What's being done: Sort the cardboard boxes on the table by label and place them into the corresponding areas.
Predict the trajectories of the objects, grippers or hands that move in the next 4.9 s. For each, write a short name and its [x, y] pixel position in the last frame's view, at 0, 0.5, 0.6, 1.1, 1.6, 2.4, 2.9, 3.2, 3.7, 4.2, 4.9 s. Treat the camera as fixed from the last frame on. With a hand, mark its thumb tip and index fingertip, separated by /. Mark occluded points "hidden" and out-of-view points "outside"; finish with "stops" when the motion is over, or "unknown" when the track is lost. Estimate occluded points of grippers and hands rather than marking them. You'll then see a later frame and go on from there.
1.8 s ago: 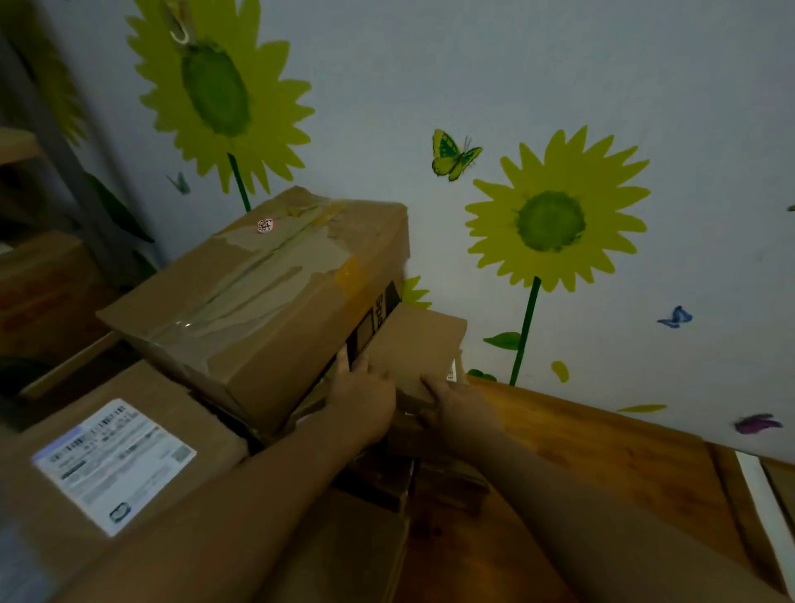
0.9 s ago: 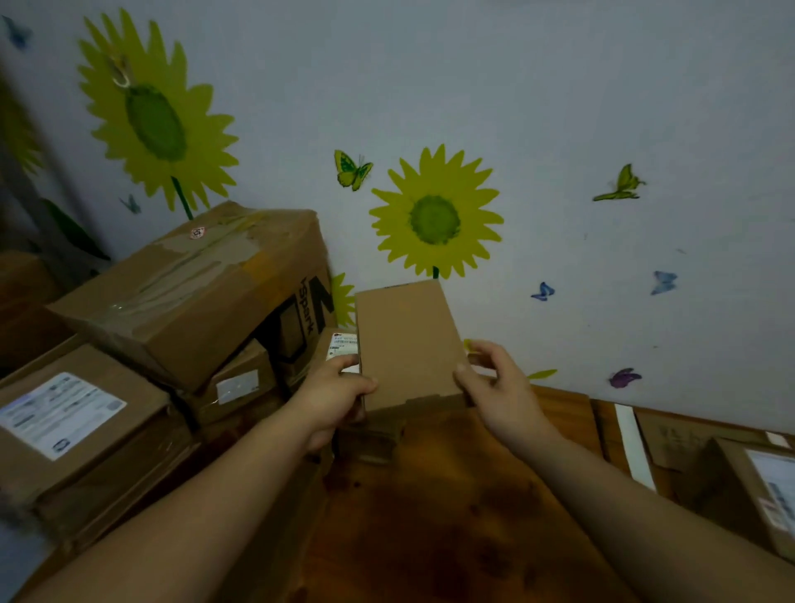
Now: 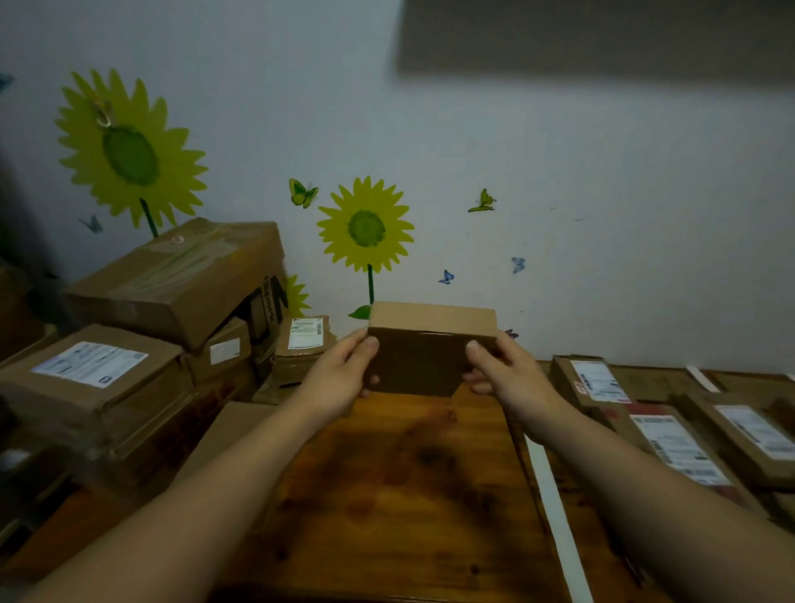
flat cardboard box with label and handwriting: [431, 348] [624, 385] [684, 386] outside outside outside outside outside outside outside hidden
left hand: [369, 335]/[373, 334] [555, 398]/[548, 358] [605, 426]/[584, 352] [773, 457]/[759, 385] outside/[794, 465] outside outside outside outside outside outside/[743, 428]
right hand: [465, 342]/[463, 335] [680, 374]/[651, 363] [722, 411]/[717, 364] outside outside outside outside outside outside outside outside/[773, 385]

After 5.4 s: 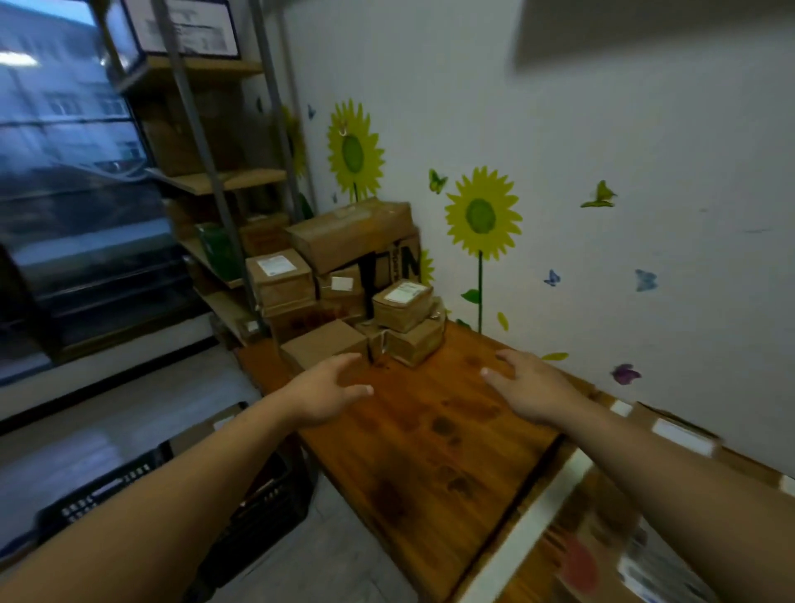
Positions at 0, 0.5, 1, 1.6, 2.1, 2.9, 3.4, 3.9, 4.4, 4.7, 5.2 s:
small taped box with large white label: [402, 303] [402, 303] [399, 300] [414, 314] [420, 273] [454, 334] [664, 584] outside outside outside outside
left hand: [373, 383]/[363, 347] [356, 309]/[357, 290] [362, 279]/[363, 270] [387, 297]/[391, 296] [379, 272]/[386, 258] [371, 335]/[399, 306] [508, 558]/[567, 491] outside outside outside outside
right hand: [477, 364]/[493, 348] [408, 308]/[423, 303] [389, 289]/[405, 292] [403, 299]/[418, 295] [398, 270]/[415, 258] [388, 341]/[435, 322] outside outside outside outside unknown

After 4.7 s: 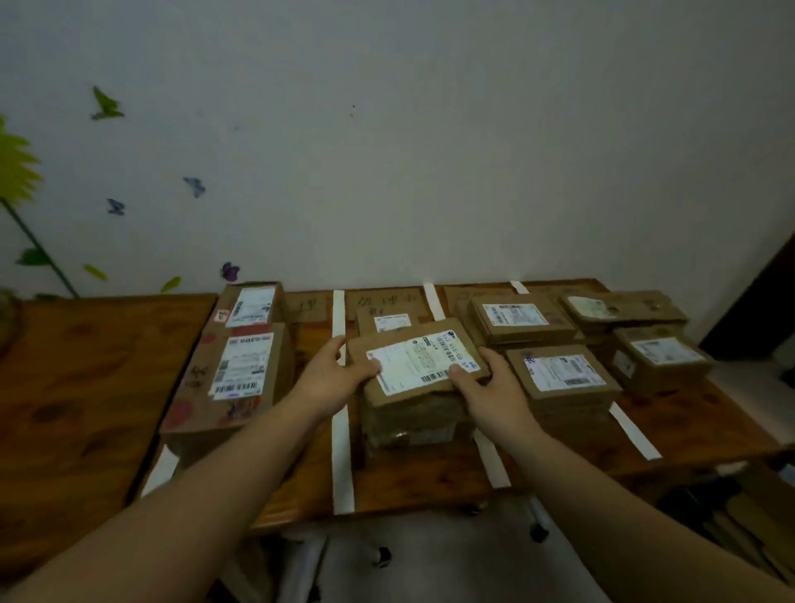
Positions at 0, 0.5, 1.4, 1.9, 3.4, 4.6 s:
small taped box with large white label: [419, 364] [432, 447] [417, 449] [395, 456] stops
left hand: [379, 363]/[354, 334] [415, 499]/[393, 422] [393, 480]/[383, 430] [359, 436]/[335, 382] outside outside
right hand: [451, 366]/[470, 341] [462, 471]/[478, 428] [442, 469]/[452, 434] [394, 403]/[412, 373] outside outside

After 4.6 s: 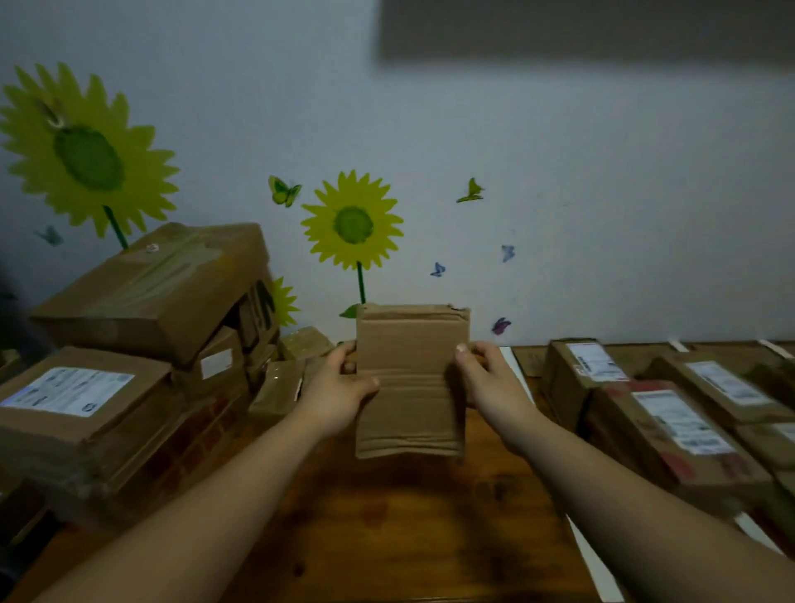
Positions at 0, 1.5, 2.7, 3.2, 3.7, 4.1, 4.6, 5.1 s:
creased cardboard box with label and red-edged sticker: [411, 380] [466, 293] outside [681, 361] [634, 389] [641, 395] [674, 397] [674, 397]
left hand: [378, 379]/[367, 347] [423, 347]/[420, 298] outside [737, 362]/[704, 335] [721, 404]/[673, 374] [732, 405]/[686, 373] [624, 386]/[561, 364] [292, 418]/[247, 393]
right hand: [456, 339]/[453, 343] [526, 369]/[550, 313] outside outside [782, 398]/[753, 360] [783, 400]/[757, 364] [702, 344]/[664, 318] [415, 357]/[410, 334]

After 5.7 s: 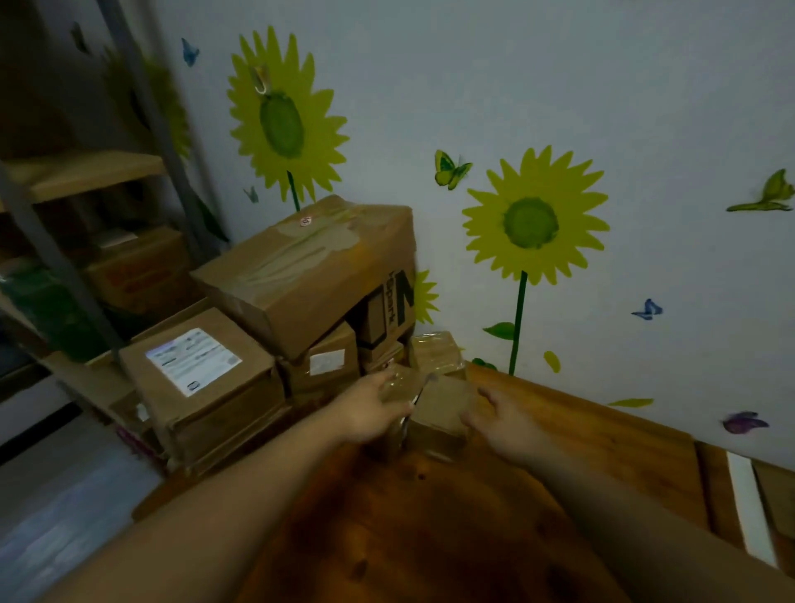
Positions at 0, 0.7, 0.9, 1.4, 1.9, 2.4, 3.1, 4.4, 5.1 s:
small taped box with torn label: [441, 414] [448, 404] [454, 411] [459, 375] [448, 387] [558, 371] outside hidden hidden
left hand: [412, 400]/[398, 364] [438, 414]/[431, 404] [434, 417]/[431, 399] [435, 375]/[431, 357] [383, 358]/[405, 356] [461, 423]/[473, 349] [597, 508]/[640, 407] unknown
right hand: [460, 407]/[472, 382] [457, 418]/[466, 403] [462, 429]/[474, 414] [476, 402]/[507, 357] [480, 411]/[505, 394] [613, 476]/[667, 446] outside unknown

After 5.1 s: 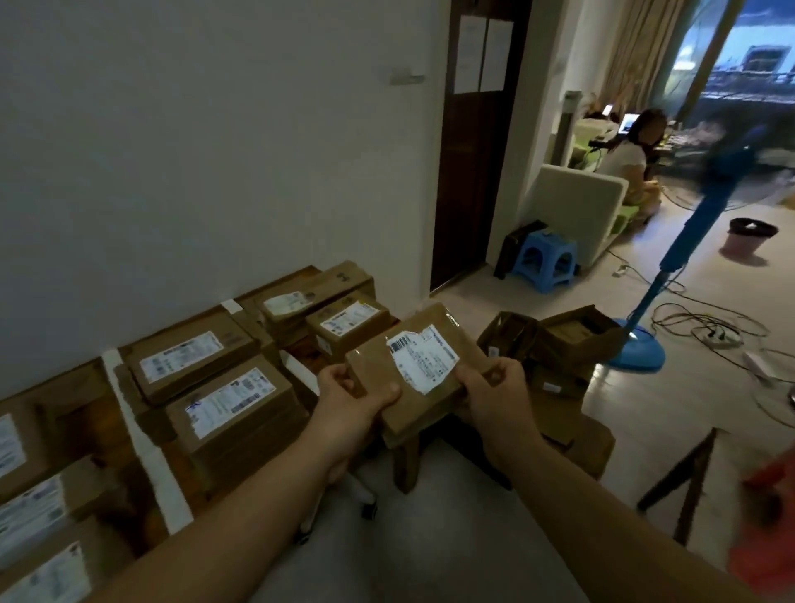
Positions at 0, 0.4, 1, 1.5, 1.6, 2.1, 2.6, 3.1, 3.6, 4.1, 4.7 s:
small taped box with torn label: [417, 369] [394, 350] [393, 353] [389, 352] [389, 352] hidden hidden hidden hidden hidden hidden
left hand: [391, 384]/[352, 356] [375, 358]/[357, 338] [396, 356]/[368, 345] [361, 341]/[327, 338] [337, 342]/[299, 337] outside unknown
right hand: [457, 364]/[474, 360] [413, 345]/[421, 325] [411, 351]/[406, 335] [390, 319]/[382, 304] [369, 312]/[359, 300] [55, 506]/[33, 453] unknown

